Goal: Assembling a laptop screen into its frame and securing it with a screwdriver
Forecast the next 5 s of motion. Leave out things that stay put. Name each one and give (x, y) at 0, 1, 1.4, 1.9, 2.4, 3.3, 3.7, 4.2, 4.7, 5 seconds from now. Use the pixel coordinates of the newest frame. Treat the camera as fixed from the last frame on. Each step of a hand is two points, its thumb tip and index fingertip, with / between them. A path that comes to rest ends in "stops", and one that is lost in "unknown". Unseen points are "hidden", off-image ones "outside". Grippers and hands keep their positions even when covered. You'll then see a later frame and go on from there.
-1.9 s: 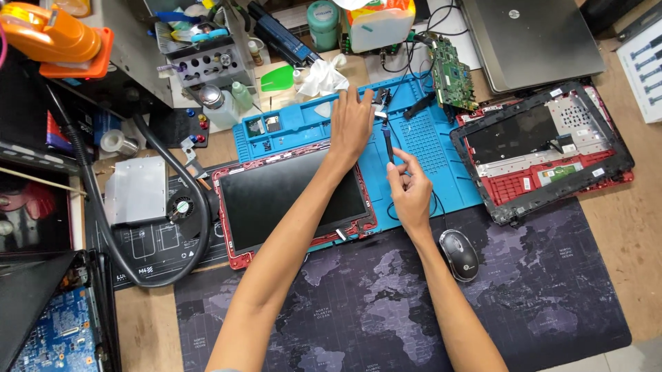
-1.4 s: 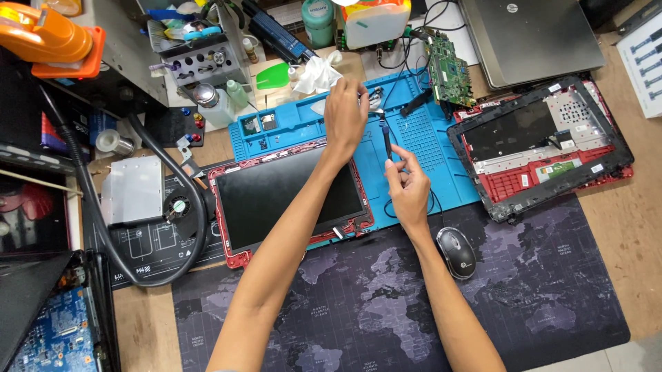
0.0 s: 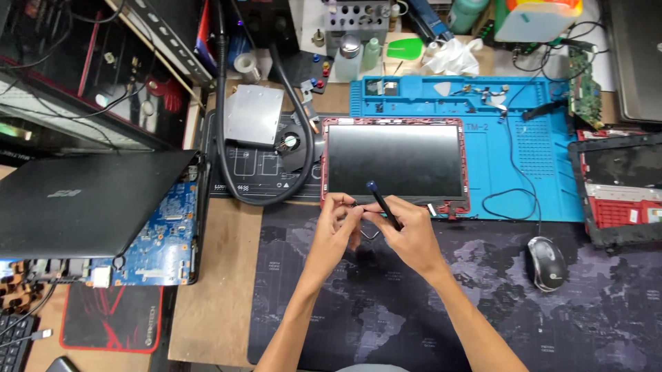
black screwdriver with blue cap: (391, 216) (374, 209) (410, 209) (415, 194) (466, 184) (506, 178) stops
left hand: (358, 208)/(353, 202) (324, 223)/(328, 221) (330, 217)/(330, 215) (331, 221)/(336, 208) (343, 219)/(340, 204) (430, 120)/(434, 116) (437, 108)/(442, 107) (439, 107)/(443, 106) (452, 109)/(448, 113) (405, 161)/(411, 172)
right hand: (367, 215)/(362, 213) (346, 210)/(342, 203) (382, 204)/(375, 196) (408, 184)/(388, 194) (484, 168)/(471, 176) (506, 168)/(490, 165) (505, 168)/(489, 166) (505, 168)/(488, 167) (526, 171)/(509, 171) (500, 172)/(507, 171)

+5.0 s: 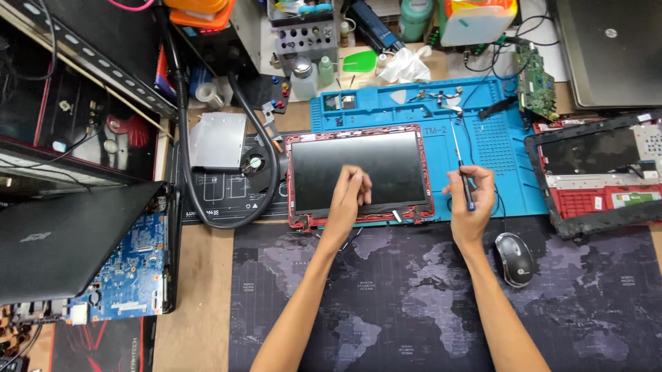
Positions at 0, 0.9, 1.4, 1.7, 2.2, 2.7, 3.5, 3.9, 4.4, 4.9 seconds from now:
black screwdriver with blue cap: (462, 174) (415, 195) (408, 195) (411, 193) (424, 186) (418, 177) (290, 216) stops
left hand: (359, 173)/(367, 183) (342, 190)/(347, 196) (343, 191)/(349, 197) (345, 191)/(351, 200) (338, 195)/(343, 181) (304, 232)/(282, 207) (306, 233)/(295, 221) stops
right hand: (455, 173)/(462, 172) (423, 196)/(437, 192) (417, 195)/(428, 192) (419, 193)/(431, 190) (432, 187)/(452, 172) (425, 179)/(480, 163) (300, 216)/(301, 205) (293, 222)/(291, 214) (289, 228)/(292, 221) (290, 226)/(291, 220)

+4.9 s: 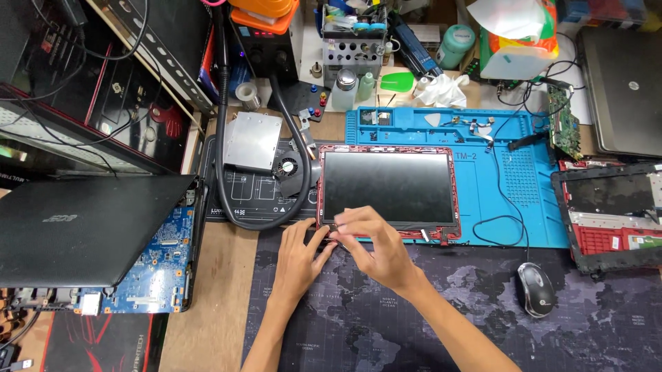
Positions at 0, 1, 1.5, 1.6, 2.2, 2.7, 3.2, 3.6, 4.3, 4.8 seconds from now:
laptop screen in red frame: (388, 192) (388, 192) (388, 192) (388, 192) (388, 192) (390, 192) (385, 208) (396, 209) (403, 208) (403, 206)
black screwdriver with blue cap: (335, 227) (335, 226) (337, 226) (358, 218) (469, 231) (472, 223) (466, 241) (476, 267) (483, 275) (510, 224)
left hand: (334, 243)/(328, 230) (332, 242)/(327, 227) (332, 243)/(327, 227) (333, 243)/(327, 227) (333, 243)/(328, 224) (328, 241)/(317, 217) (309, 227)/(303, 208) (318, 206)/(313, 187) (337, 204)/(333, 186) (337, 220)/(330, 196)
right hand: (334, 235)/(339, 229) (332, 242)/(341, 230) (339, 235)/(342, 207) (356, 227)/(354, 205) (468, 205)/(460, 222) (471, 198)/(461, 215) (463, 231)/(458, 250) (469, 251)/(472, 273) (477, 251)/(471, 270) (524, 222)/(523, 228)

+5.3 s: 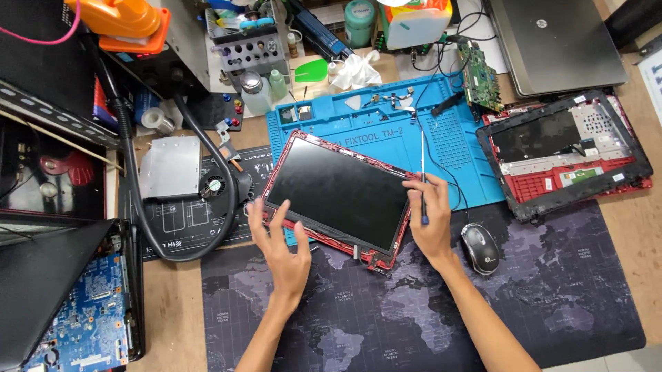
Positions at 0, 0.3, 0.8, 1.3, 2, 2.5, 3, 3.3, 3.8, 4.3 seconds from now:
black screwdriver with blue cap: (423, 184) (415, 186) (412, 189) (412, 189) (413, 189) (414, 189) (431, 189) (402, 196) (386, 199) (385, 202)
left hand: (298, 223)/(290, 202) (336, 163)/(338, 158) (352, 124)/(357, 116) (351, 126)/(360, 117) (351, 116)/(359, 113) (351, 116)/(356, 113) (332, 186)/(337, 183) (308, 217)/(315, 217) (316, 223)/(325, 216) (320, 227)/(332, 218)
right hand: (414, 190)/(407, 185) (404, 196)/(399, 190) (400, 198)/(396, 195) (401, 198)/(398, 194) (402, 198)/(399, 195) (403, 197)/(398, 194) (428, 192)/(432, 186) (401, 200)/(404, 190) (399, 195)/(397, 191) (396, 200)/(398, 193)

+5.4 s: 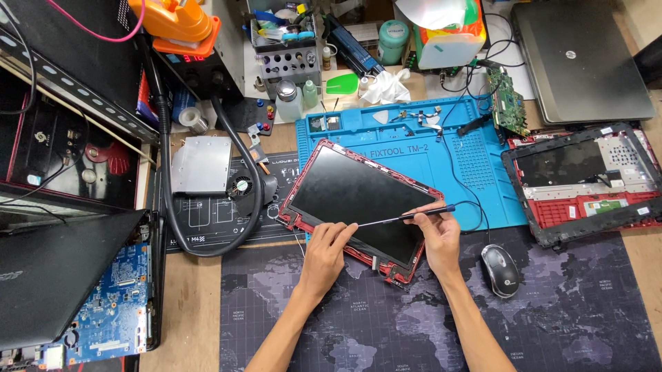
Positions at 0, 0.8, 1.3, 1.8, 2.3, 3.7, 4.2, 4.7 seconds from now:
black screwdriver with blue cap: (410, 216) (412, 215) (464, 200) (504, 206) (497, 201) (475, 196) stops
left hand: (340, 235)/(356, 226) (355, 239)/(361, 223) (383, 249)/(376, 216) (394, 253)/(393, 221) (397, 250)/(396, 218) stops
right hand: (419, 213)/(419, 210) (426, 211)/(429, 202) (483, 203)/(505, 190) (522, 211)/(573, 222) (511, 206)/(555, 214) (471, 193)/(505, 185) (490, 188)/(504, 185) (484, 191)/(507, 188)

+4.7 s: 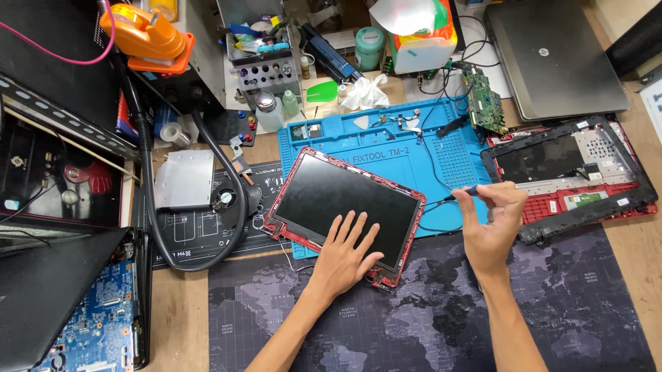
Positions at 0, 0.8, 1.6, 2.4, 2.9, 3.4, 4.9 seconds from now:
black screwdriver with blue cap: (451, 197) (452, 192) (449, 198) (448, 194) (449, 188) (456, 191) (434, 195)
left hand: (385, 255)/(379, 226) (384, 255)/(379, 226) (383, 256)/(378, 227) (384, 256)/(380, 226) (384, 255)/(380, 226) (383, 255)/(379, 226) (367, 140)/(372, 137)
right hand: (459, 191)/(480, 187) (469, 187)/(481, 184) (461, 191)/(481, 189) (449, 187)/(470, 186) (444, 187)/(471, 176) (452, 189)/(462, 171) (435, 193)/(436, 183)

